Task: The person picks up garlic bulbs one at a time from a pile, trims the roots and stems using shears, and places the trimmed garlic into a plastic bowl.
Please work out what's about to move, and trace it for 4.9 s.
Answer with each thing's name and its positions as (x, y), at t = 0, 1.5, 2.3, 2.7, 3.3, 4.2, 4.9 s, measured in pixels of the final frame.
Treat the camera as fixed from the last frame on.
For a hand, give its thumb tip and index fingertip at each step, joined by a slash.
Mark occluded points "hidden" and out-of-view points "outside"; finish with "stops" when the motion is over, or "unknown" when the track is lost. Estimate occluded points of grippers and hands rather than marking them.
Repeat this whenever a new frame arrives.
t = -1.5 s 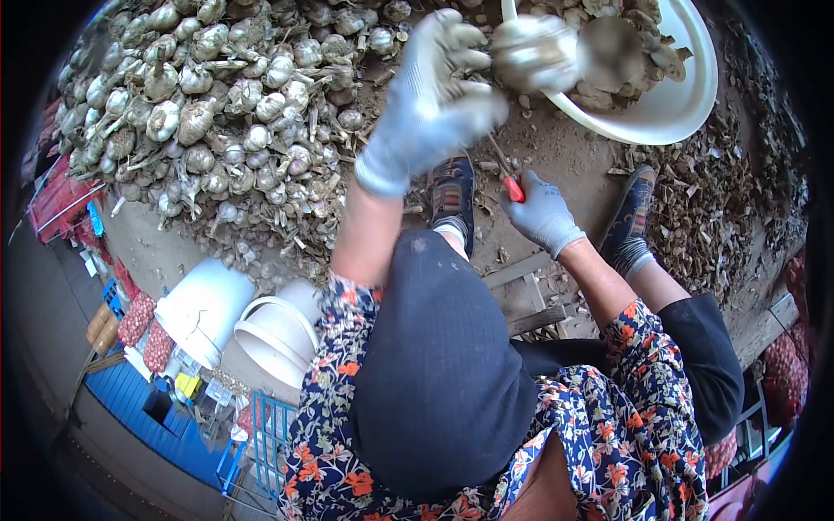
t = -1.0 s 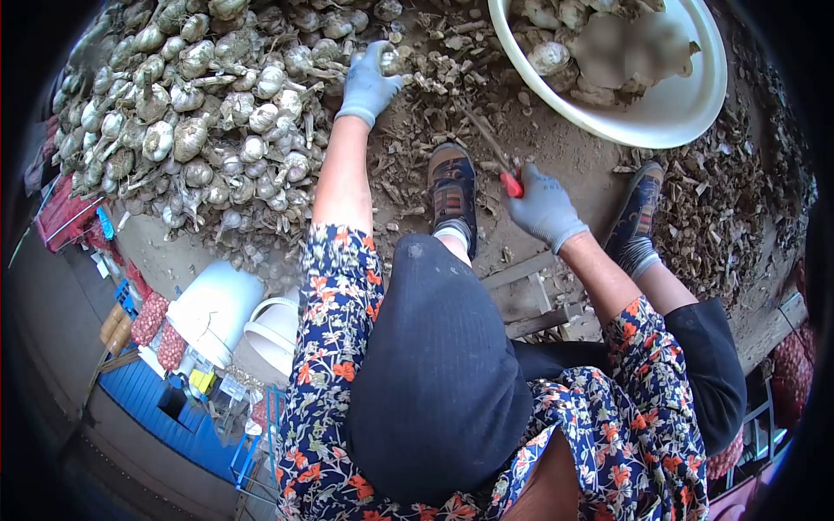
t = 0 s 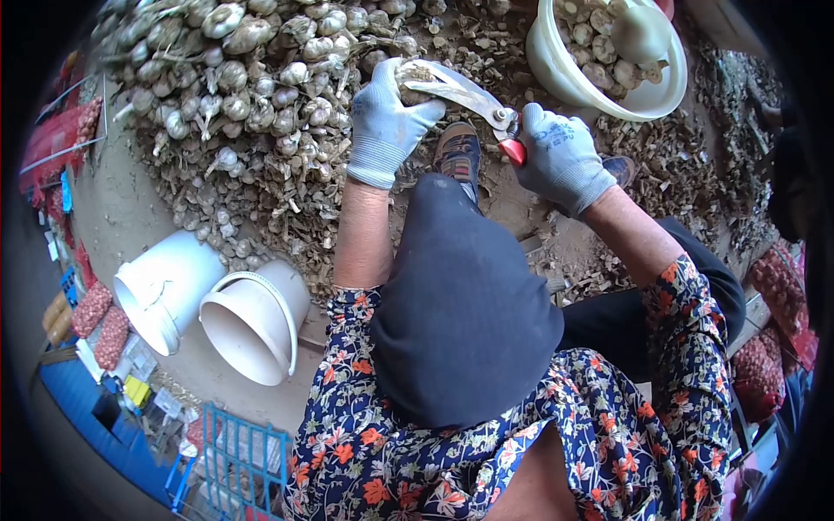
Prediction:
red-handled shears: (500, 120) (509, 128) (520, 104) (524, 116) (507, 91) (515, 104) (530, 116)
white garlic bulb: (414, 82) (409, 85) (454, 56) (579, 77) stops
left hand: (449, 100)/(413, 67) (436, 82)/(424, 62) (495, 50)/(477, 28) (405, 64)/(399, 41) (462, 67)/(437, 41) (470, 70)/(441, 36) (456, 56)/(449, 33)
right hand: (510, 148)/(531, 128) (518, 143)/(527, 139) (508, 129)/(514, 149) (519, 141)/(526, 144) (516, 116)/(530, 99) (522, 123)/(533, 112) (523, 135)/(527, 147)

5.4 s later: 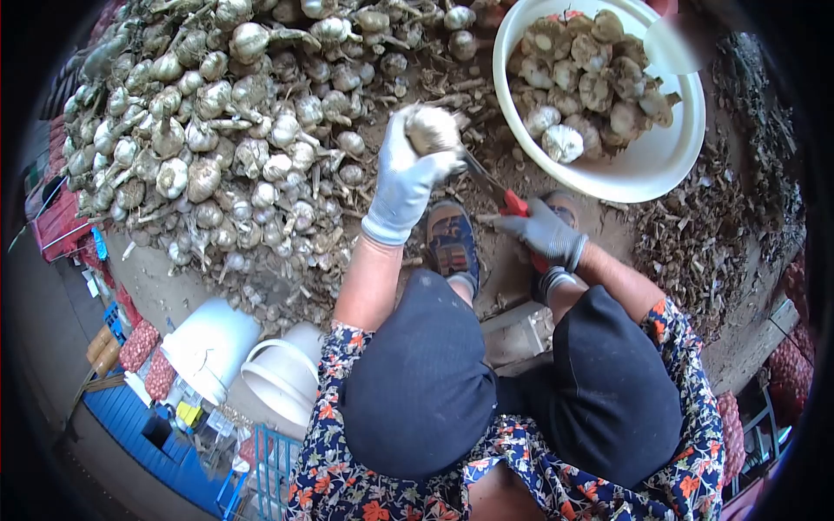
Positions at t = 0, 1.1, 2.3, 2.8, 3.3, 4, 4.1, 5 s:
red-handled shears: (506, 194) (489, 174) (499, 193) (494, 179) (497, 186) (505, 197) (504, 196) (483, 190)
brownish garlic bulb: hidden (429, 121) (403, 145) (410, 148) (429, 151) (537, 81) (537, 81) hidden
garlic bulb: (349, 142) (349, 142) (349, 142) (349, 142) (349, 142) (337, 134) (353, 139) (411, 166)
left hand: (455, 158)/(439, 109) (451, 137)/(437, 134) (421, 153)/(388, 141) (431, 172)/(408, 132) (453, 176)/(434, 137) (362, 150)/(336, 135) (373, 153)/(350, 137) (431, 187)/(430, 162)
right hand: (494, 220)/(508, 236) (476, 204)/(494, 194) (492, 219)/(511, 219) (505, 205)/(523, 180) (505, 210)/(522, 187) (513, 218)/(526, 208) (511, 216)/(525, 205) (499, 215)/(511, 195)

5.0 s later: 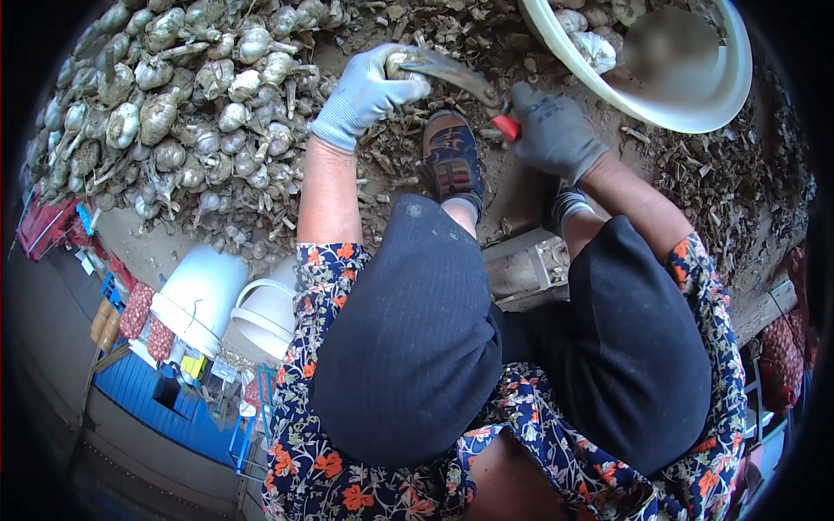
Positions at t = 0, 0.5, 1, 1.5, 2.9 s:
red-handled shears: (491, 99) (513, 99) (507, 110) (511, 111) (531, 105)
garlic bulb: (404, 68) (416, 75) (427, 86) (426, 94) (593, 11)
left hand: (430, 90)/(428, 64) (436, 97)/(423, 60) (434, 111)/(436, 72) (435, 121)/(443, 80) outside
right hand: (511, 128)/(526, 106) (530, 125)/(548, 102) (524, 137)/(536, 118) (527, 132)/(543, 114) (525, 137)/(502, 137)

